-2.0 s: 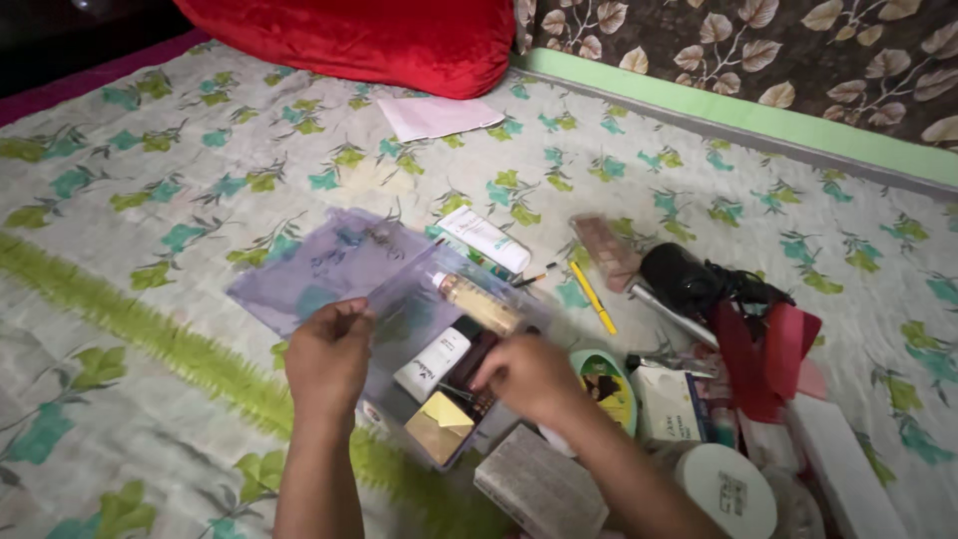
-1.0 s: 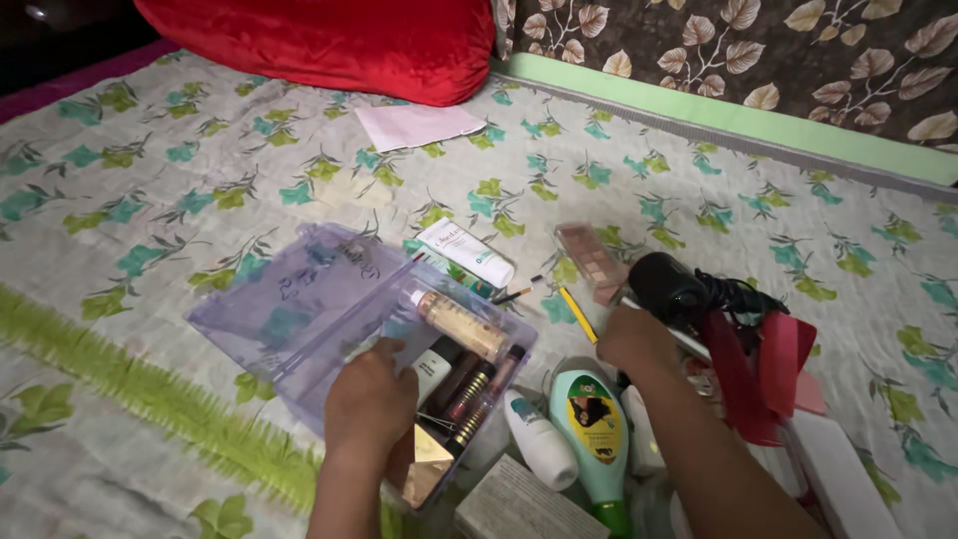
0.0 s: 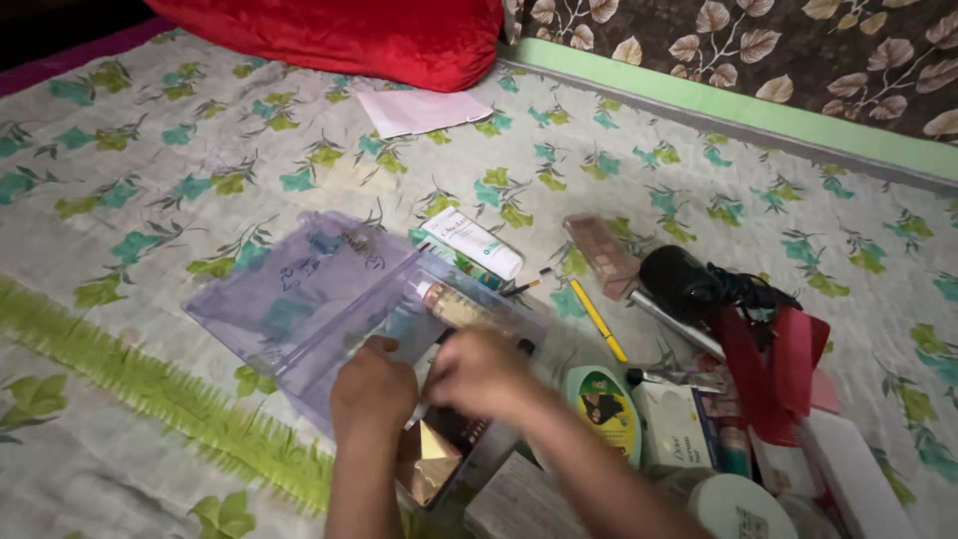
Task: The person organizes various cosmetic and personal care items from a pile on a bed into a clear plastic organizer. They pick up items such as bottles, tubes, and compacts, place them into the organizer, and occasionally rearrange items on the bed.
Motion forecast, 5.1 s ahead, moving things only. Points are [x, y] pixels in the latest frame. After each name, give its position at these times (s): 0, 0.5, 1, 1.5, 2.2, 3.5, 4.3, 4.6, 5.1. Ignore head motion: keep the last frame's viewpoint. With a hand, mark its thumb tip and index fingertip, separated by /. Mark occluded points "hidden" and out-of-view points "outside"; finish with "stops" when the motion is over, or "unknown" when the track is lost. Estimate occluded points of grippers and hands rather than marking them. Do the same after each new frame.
purple cosmetic tube: hidden hidden hidden hidden [710, 416] [686, 381] [594, 297] [413, 303] [374, 339]
red comb with handle: [751, 374] [751, 374] [751, 374] [751, 374] [751, 374] [797, 380] [788, 381] stops
left hand: [393, 365]/[389, 343] [398, 370]/[394, 343] [423, 342]/[414, 319] [589, 389]/[572, 347] [629, 411]/[614, 357] [701, 414]/[648, 384] [569, 332]/[574, 296] [408, 319]/[394, 304] [376, 349]/[349, 345]
right hand: [431, 398]/[433, 386] [526, 269]/[526, 269] [565, 294]/[563, 290] [662, 411]/[660, 361] [754, 430]/[755, 407] [730, 417]/[720, 414] [726, 411]/[719, 397] [718, 416]/[715, 401] [715, 421]/[716, 401]

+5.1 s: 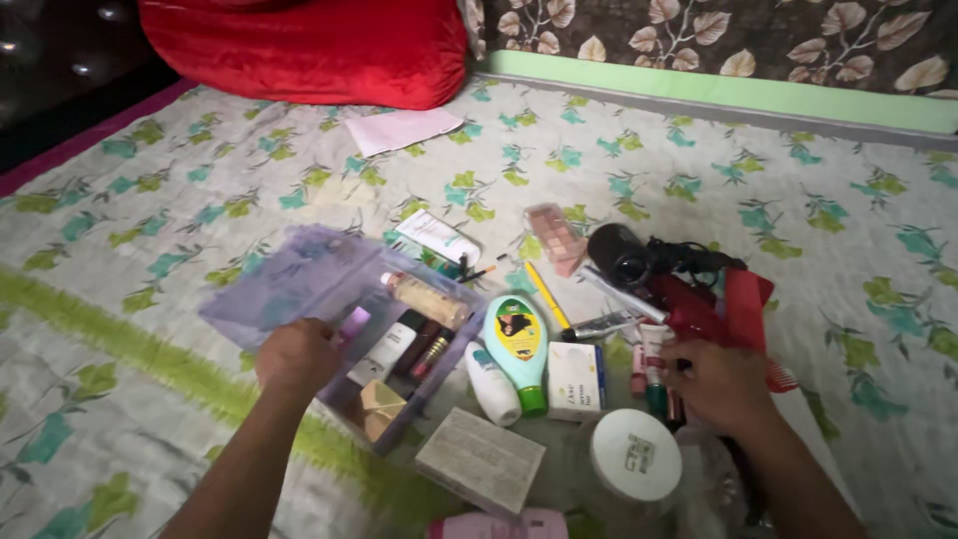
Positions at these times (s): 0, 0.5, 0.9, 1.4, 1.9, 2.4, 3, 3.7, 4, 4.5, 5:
purple cosmetic tube: [350, 326] [425, 313] [473, 323] [411, 310] [359, 327] [351, 351] [349, 338] [329, 404] [320, 432] stops
left hand: [352, 335]/[331, 334] [444, 334]/[425, 322] [403, 322]/[405, 320] [385, 341]/[391, 317] [365, 343]/[376, 318] [373, 348]/[382, 327] [399, 346]/[391, 334] [473, 363]/[442, 300] [541, 410]/[500, 325] [525, 455]/[495, 362] [391, 430]/[393, 431]
right hand: [663, 376]/[666, 359] [517, 338]/[520, 305] [500, 302]/[517, 278] [453, 288]/[472, 273] [413, 317]/[409, 311] [412, 344]/[395, 346] [438, 340]/[418, 327] [516, 353]/[539, 300] [603, 412]/[623, 350] [606, 444]/[624, 377] [555, 348]/[569, 330]

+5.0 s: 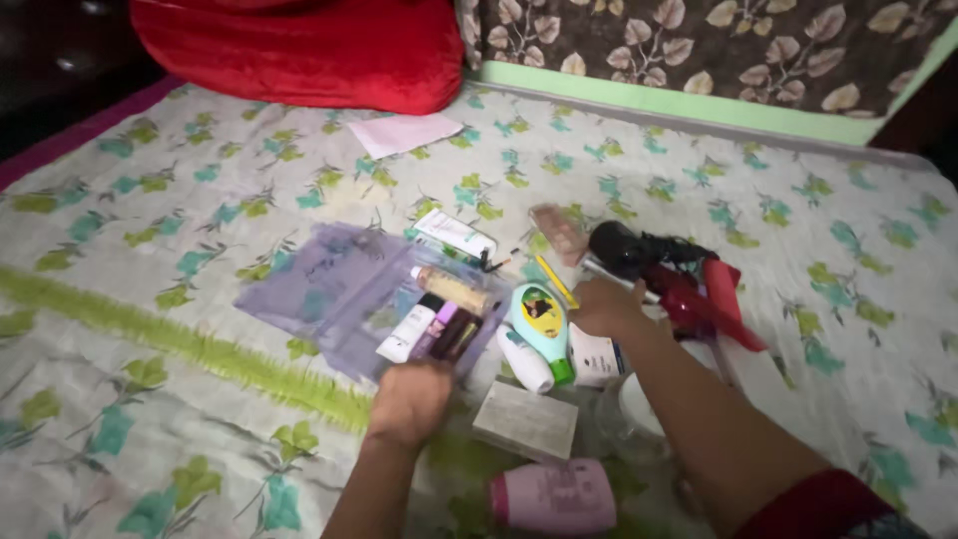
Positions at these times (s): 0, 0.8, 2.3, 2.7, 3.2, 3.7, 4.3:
clear purple plastic organizer case: [374, 302] [309, 346] stops
white roll-on bottle: [524, 359] [535, 366] [582, 353] [528, 303] [458, 283] stops
left hand: [436, 386]/[437, 388] [537, 378]/[519, 346] [559, 356]/[539, 339] [482, 376]/[470, 342] stops
right hand: [570, 318]/[579, 305] [637, 375]/[628, 356] [590, 381]/[582, 341] [532, 325]/[536, 293] [504, 313]/[515, 279] [554, 356]/[561, 303] [557, 349]/[567, 324]

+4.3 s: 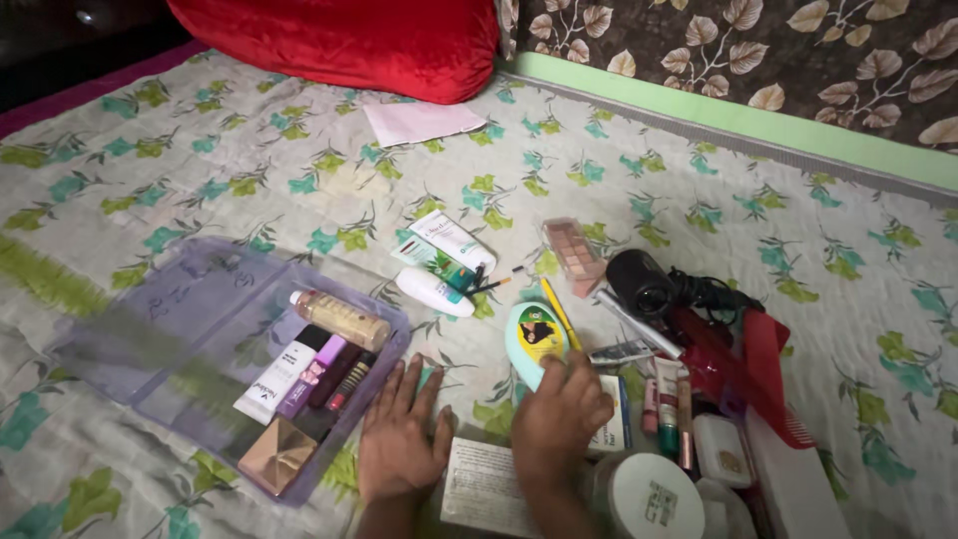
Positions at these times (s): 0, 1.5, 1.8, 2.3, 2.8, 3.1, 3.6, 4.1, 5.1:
mint green bottle with yellow label: [537, 347] [473, 298] stops
yellow eyeliner pencil: [561, 314] [532, 299] [556, 311] [556, 295] stops
pink lotion bottle: outside outside outside outside [522, 455] [521, 407] [551, 451] [555, 479] [555, 479]
clear jar with white lid: [650, 500] [650, 500] [650, 500] [650, 500] [632, 490] [632, 416] [645, 422] stops
flat grey box with printed text: [485, 487] [485, 487] [485, 487] [485, 487] [504, 391] [510, 367] [516, 383] [516, 383] [533, 376]
left hand: [447, 411]/[436, 369] [449, 416]/[438, 372] [447, 412]/[438, 370] [505, 535]/[504, 407] [552, 488]/[530, 390] [547, 408]/[549, 361] [505, 389]/[502, 383] [438, 451]/[436, 425] [477, 432]/[447, 384]
right hand: [538, 390]/[554, 361] [537, 352]/[534, 324] [548, 365]/[555, 357] [652, 441]/[639, 389] outside/[604, 423] [617, 451]/[622, 362] [655, 389]/[652, 360] [660, 389]/[656, 360] [474, 428]/[514, 372]

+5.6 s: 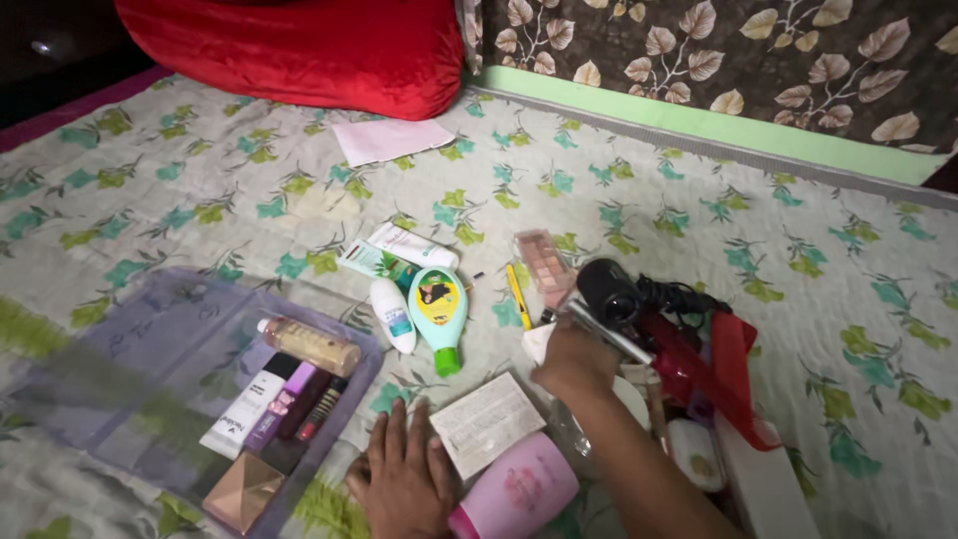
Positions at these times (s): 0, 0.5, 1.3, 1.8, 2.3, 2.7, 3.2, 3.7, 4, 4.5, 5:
yellow eyeliner pencil: [518, 296] [518, 296] [518, 296] [518, 296] [518, 296] [518, 296] [518, 296] [518, 296] [518, 296] [518, 310] [516, 355]
white Dove soap box: [542, 343] [501, 334] [450, 308] stops
clear eyeshadow palette: [543, 266] [543, 266] [531, 250] [536, 277] [509, 362] [530, 366] [530, 366] [530, 366] [482, 415] [515, 414] [452, 412]
small peach makeup strip: hidden hidden hidden hidden [558, 291] [552, 293] [512, 332] [466, 376] [483, 388] [516, 408] [445, 414]
left hand: [434, 443]/[419, 401] [436, 441]/[417, 405] [438, 443]/[415, 406] [436, 442]/[411, 406] [438, 440]/[412, 405] [465, 455]/[425, 402] [452, 466]/[427, 429] [463, 465]/[451, 420] [497, 479]/[488, 451] [510, 447]/[499, 385] [467, 444]/[417, 405]
right hand: [533, 367]/[573, 304] [483, 341]/[528, 317] [535, 297]/[534, 259] [549, 306]/[565, 275] [550, 406]/[538, 379] [555, 305]/[546, 297] [461, 379]/[463, 368] [476, 395]/[475, 344] [496, 427]/[479, 395] [526, 360]/[527, 358] [518, 392]/[520, 389]

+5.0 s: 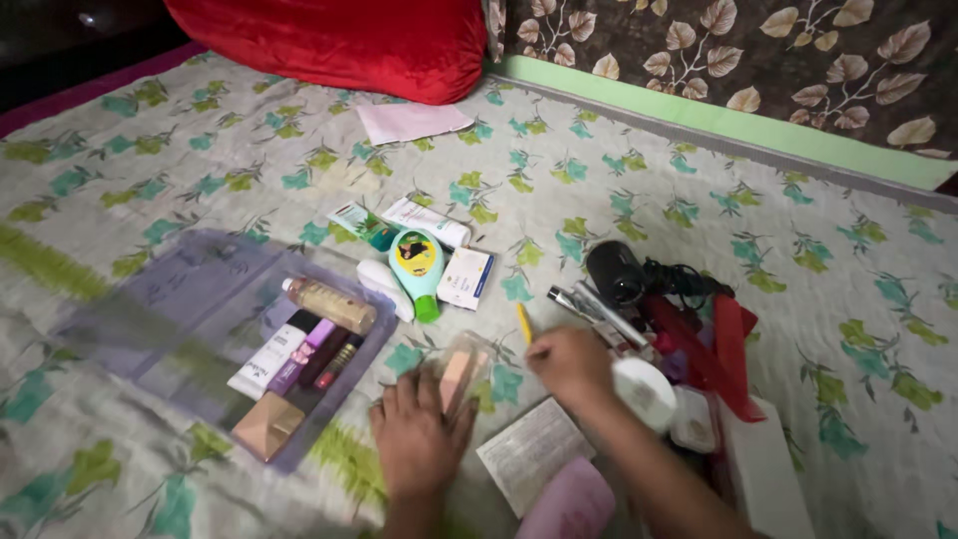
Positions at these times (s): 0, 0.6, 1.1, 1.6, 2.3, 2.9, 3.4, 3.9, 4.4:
yellow eyeliner pencil: [525, 326] [476, 380] stops
small peach makeup strip: [455, 377] [433, 359] stops
small dark tube with black cap: [570, 302] [570, 302] [561, 300] [551, 276] [455, 268] stops
black hair dryer: [617, 273] [617, 273] [617, 273] [617, 273] [617, 273] [610, 261] [520, 255] stops
slim silver tube: [611, 313] [611, 313] [611, 313] [611, 313] [611, 313] [611, 313] [603, 311] [598, 309] [636, 339]
left hand: [475, 406]/[429, 367] [491, 421]/[480, 366] [470, 402]/[442, 353] [468, 402]/[436, 357] [466, 402]/[439, 351] [468, 398]/[442, 345] [470, 403]/[444, 348] [470, 398]/[440, 347] [470, 404]/[453, 343]
right hand: [526, 361]/[528, 358] [550, 353]/[552, 345] [562, 324]/[562, 280] [538, 281]/[546, 265] [575, 265]/[633, 219] [593, 292]/[610, 263] [527, 277]/[494, 239] [591, 320]/[610, 289] [647, 371]/[634, 338]

